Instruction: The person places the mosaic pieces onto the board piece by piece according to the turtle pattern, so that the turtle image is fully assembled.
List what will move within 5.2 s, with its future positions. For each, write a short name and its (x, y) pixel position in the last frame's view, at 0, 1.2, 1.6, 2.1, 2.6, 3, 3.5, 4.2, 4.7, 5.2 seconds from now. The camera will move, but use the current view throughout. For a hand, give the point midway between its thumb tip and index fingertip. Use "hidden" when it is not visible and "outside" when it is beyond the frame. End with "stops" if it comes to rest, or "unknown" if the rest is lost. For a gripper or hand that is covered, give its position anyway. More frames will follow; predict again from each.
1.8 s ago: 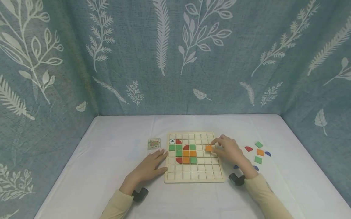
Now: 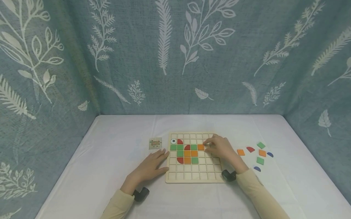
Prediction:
green square tile: (261, 161) (261, 161) (261, 161) (261, 161) (261, 161) (261, 161) (261, 160) (251, 156) (237, 153) (227, 151)
right hand: (196, 146) (220, 146) (227, 148) (237, 151) (246, 155) (251, 159) (254, 160) (244, 154) (231, 152) (220, 150)

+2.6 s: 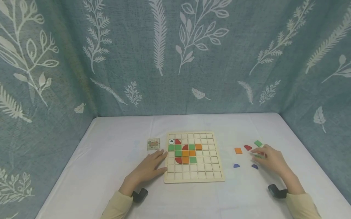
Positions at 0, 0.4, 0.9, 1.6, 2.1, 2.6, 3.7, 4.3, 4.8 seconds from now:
green square tile: (258, 159) (258, 159) (258, 158) (248, 154) (235, 151) (224, 149) (206, 151) (200, 153) (200, 153)
right hand: (243, 154) (249, 157) (251, 159) (241, 153) (228, 150) (218, 149) (199, 150) (193, 151) (193, 152)

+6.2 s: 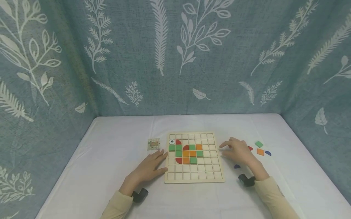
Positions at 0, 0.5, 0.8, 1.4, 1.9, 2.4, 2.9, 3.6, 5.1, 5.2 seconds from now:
orange square tile: (239, 151) (239, 151) (239, 151) (239, 151) (237, 150) (230, 150) (222, 152) (212, 153) (201, 160) (201, 160)
right hand: (213, 149) (224, 149) (230, 149) (233, 150) (230, 149) (224, 149) (215, 150) (205, 151) (194, 160) (194, 160)

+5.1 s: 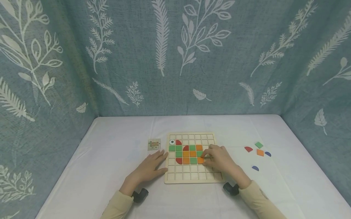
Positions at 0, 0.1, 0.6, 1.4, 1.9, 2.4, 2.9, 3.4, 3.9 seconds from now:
right hand: (194, 160) (194, 160) (199, 157) (216, 152) (228, 148) (237, 147) (240, 148) (240, 148) (235, 147)

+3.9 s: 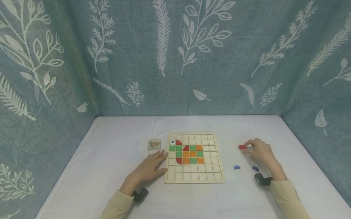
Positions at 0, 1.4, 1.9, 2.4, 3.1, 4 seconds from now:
red quarter-circle tile: (242, 147) (217, 146) (210, 148) (208, 147) (206, 147) (206, 148)
right hand: (235, 147) (209, 147) (202, 147) (200, 147) stops

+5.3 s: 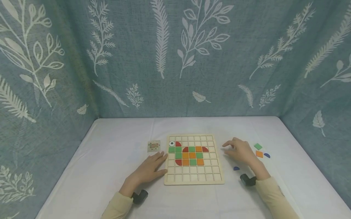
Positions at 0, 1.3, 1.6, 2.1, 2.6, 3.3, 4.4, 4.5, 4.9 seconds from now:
orange square tile: hidden hidden (259, 153) (259, 154) (254, 154) (233, 151) (211, 152) (210, 153) (206, 155)
right hand: (215, 148) (244, 151) (249, 153) (252, 153) (246, 152) (227, 149) (204, 151) (203, 152) (201, 153)

